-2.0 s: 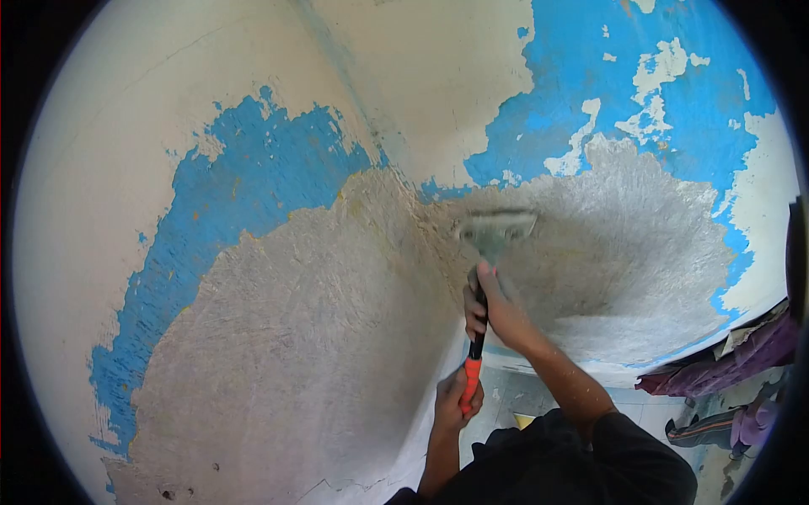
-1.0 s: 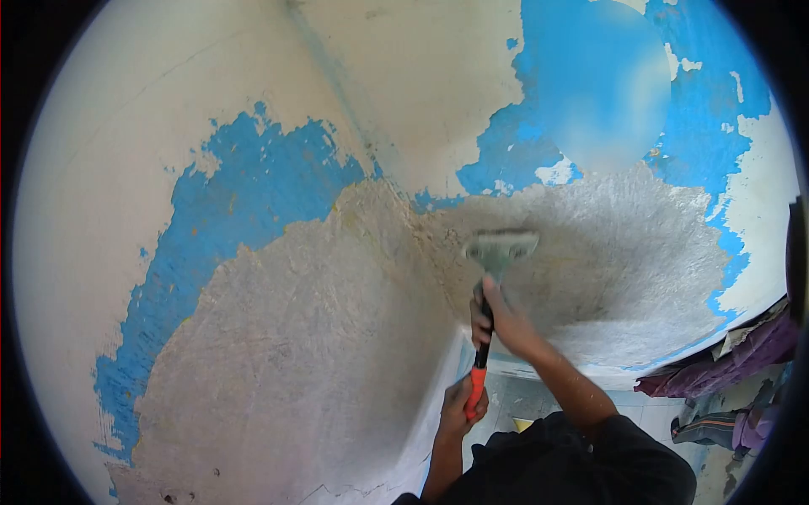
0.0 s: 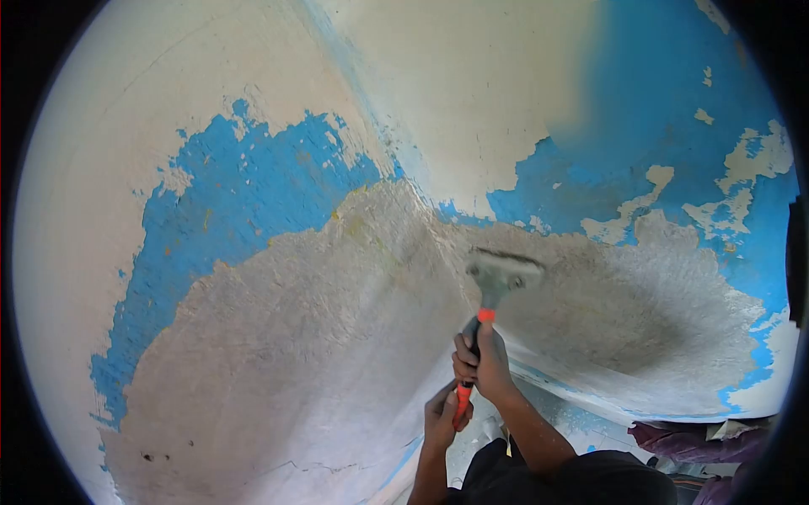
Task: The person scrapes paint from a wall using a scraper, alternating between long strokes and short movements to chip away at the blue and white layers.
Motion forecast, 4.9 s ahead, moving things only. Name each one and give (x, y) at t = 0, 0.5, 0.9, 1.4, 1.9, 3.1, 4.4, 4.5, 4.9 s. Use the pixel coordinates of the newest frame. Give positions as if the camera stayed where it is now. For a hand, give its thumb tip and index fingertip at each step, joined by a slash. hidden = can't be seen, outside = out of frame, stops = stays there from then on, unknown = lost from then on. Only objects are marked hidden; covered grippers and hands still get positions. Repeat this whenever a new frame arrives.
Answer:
metal wall scraper with orange and black handle: (482, 331) (481, 335) (460, 319) (458, 316) (450, 312) (444, 310) (445, 309) (447, 315) (450, 317)
left hand: (450, 390)/(468, 391) (460, 387)/(476, 403) (440, 381)/(457, 403) (440, 376)/(459, 396) (430, 376)/(448, 395) (419, 367)/(446, 370) (422, 368)/(445, 373) stops
right hand: (489, 319)/(468, 345) (486, 318)/(475, 347) (470, 298)/(459, 337) (462, 295)/(454, 332) (452, 295)/(445, 331) (440, 293)/(437, 326) (440, 293)/(441, 326) stops

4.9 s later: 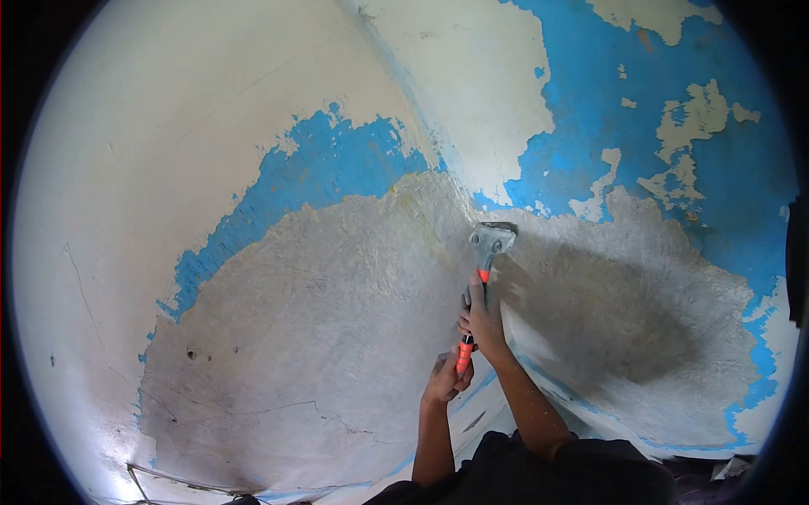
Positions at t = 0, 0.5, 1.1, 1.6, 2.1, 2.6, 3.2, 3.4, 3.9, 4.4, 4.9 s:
metal wall scraper with orange and black handle: (478, 295) (478, 283) (483, 310) (483, 306) (488, 310) (483, 310) (485, 311) (483, 311) (475, 312) (469, 313) (467, 309)
left hand: (452, 341)/(473, 352) (452, 337)/(475, 350) (472, 370)/(481, 353) (476, 380)/(490, 365) (482, 384)/(501, 367) (485, 387)/(499, 364) (485, 389)/(500, 365) (483, 389)/(500, 366) (473, 385)/(493, 365) (461, 383)/(489, 368) (460, 383)/(483, 364)
right hand: (470, 272)/(471, 303) (469, 264)/(470, 294) (486, 284)/(474, 305) (485, 277)/(468, 298) (488, 278)/(473, 305) (485, 271)/(470, 298) (484, 272)/(470, 300) (481, 271)/(468, 298) (474, 270)/(462, 296) (467, 268)/(458, 293) (466, 265)/(456, 289)

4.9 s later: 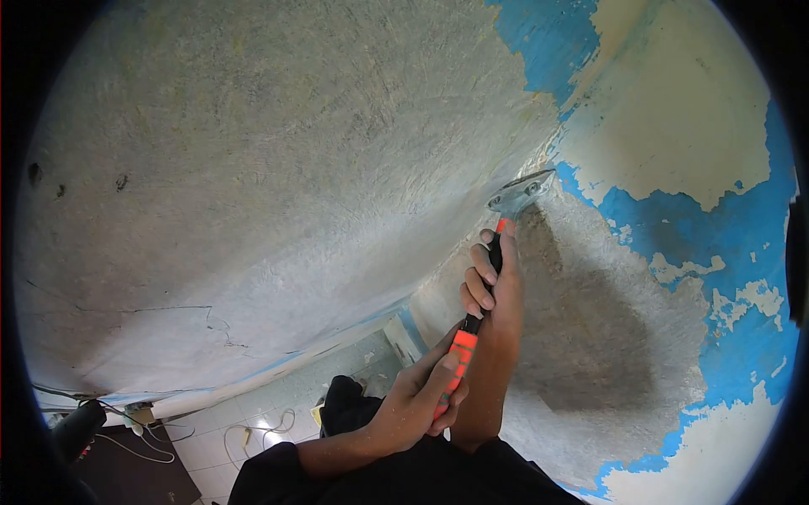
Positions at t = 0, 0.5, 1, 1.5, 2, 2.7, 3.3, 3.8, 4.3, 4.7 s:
metal wall scraper with orange and black handle: (492, 273) (493, 278) (489, 278) (481, 276) (491, 281) (488, 256) (485, 252) (488, 253) (494, 248) (494, 246)
left hand: (453, 359)/(464, 338) (458, 367)/(462, 340) (448, 363)/(462, 343) (438, 356)/(454, 345) (450, 360)/(459, 342) (433, 305)/(439, 290) (423, 294)/(430, 283) (428, 296)/(434, 283) (432, 293)/(437, 278) (432, 289)/(436, 274)
right hand: (519, 226)/(483, 240) (522, 228)/(483, 243) (514, 225)/(479, 241) (508, 229)/(477, 245) (514, 236)/(483, 251) (508, 238)/(477, 248) (501, 231)/(473, 242) (505, 233)/(481, 246) (517, 222)/(487, 238) (515, 221)/(488, 236)

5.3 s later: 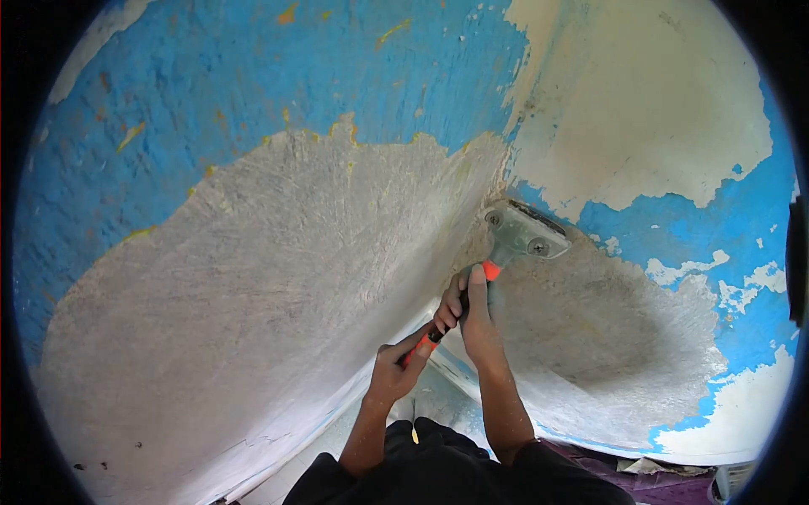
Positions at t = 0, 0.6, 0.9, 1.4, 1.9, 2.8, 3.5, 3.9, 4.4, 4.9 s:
metal wall scraper with orange and black handle: (471, 290) (471, 298) (474, 300) (475, 290) (478, 302) (492, 292) (497, 296) (496, 289) (504, 294) (505, 283)
left hand: (427, 348)/(429, 330) (426, 350)/(427, 331) (429, 353)/(429, 333) (431, 350)/(432, 331) (437, 361)/(440, 341) (454, 359)/(462, 346) (466, 367)/(475, 354) (470, 366)/(479, 353) (475, 364)/(482, 348) (474, 359)/(489, 363)
right hand: (483, 269)/(463, 291) (485, 277)/(464, 298) (485, 277)/(464, 298) (492, 265)/(469, 289) (486, 274)/(467, 297) (498, 264)/(479, 294) (505, 262)/(485, 292) (504, 261)/(487, 292) (511, 258)/(494, 289) (510, 247)/(497, 278)

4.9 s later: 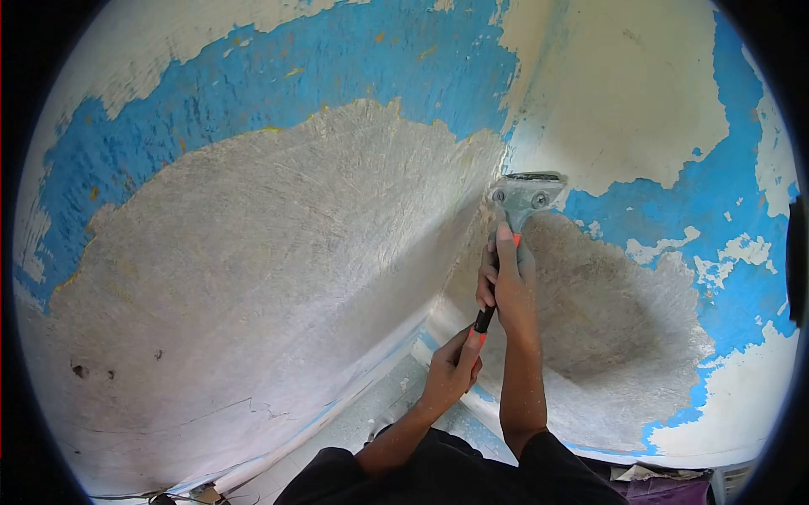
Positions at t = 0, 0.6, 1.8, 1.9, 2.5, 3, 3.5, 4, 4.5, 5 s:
metal wall scraper with orange and black handle: (502, 264) (507, 262) (504, 249) (506, 265) (505, 266) (502, 262) (498, 249) (494, 267) (485, 263) (484, 275)
left hand: (473, 335)/(487, 343) (485, 339)/(496, 343) (483, 326)/(495, 331) (485, 338)/(497, 344) (481, 337)/(494, 346) (478, 333)/(491, 340) (475, 321)/(484, 329) (470, 331)/(479, 341) (453, 324)/(464, 328) (449, 330)/(459, 333)
right hand: (506, 227)/(494, 257) (510, 228)/(498, 257) (510, 207)/(497, 237) (510, 220)/(498, 250) (510, 221)/(499, 252) (506, 222)/(496, 253) (504, 207)/(493, 238) (499, 225)/(489, 253) (492, 227)/(481, 256) (490, 234)/(479, 263)

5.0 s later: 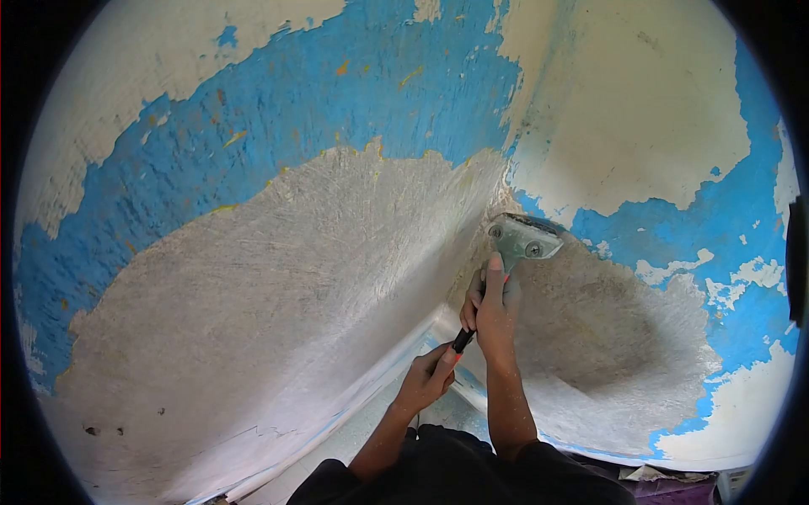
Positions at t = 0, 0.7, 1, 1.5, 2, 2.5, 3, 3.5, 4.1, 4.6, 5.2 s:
metal wall scraper with orange and black handle: (488, 294) (489, 288) (491, 296) (485, 285) (486, 291) (484, 289) (497, 298) (494, 337) (519, 354) (485, 364) (469, 330)
left hand: (453, 350)/(463, 350) (455, 341)/(465, 352) (456, 347)/(467, 357) (452, 341)/(461, 353) (452, 343)/(460, 357) (454, 346)/(469, 352) (488, 362)/(508, 354) (477, 382)/(478, 389) (489, 395)/(469, 400) (461, 409)/(451, 413) (452, 380)/(446, 383)
right hand: (493, 255)/(482, 285) (499, 251)/(486, 289) (499, 254)/(487, 290) (494, 249)/(484, 285) (495, 249)/(484, 288) (489, 251)/(485, 293) (493, 258)/(498, 301) (490, 314)/(492, 340) (520, 340)/(516, 358) (460, 371)/(466, 388) (447, 334)/(448, 355)

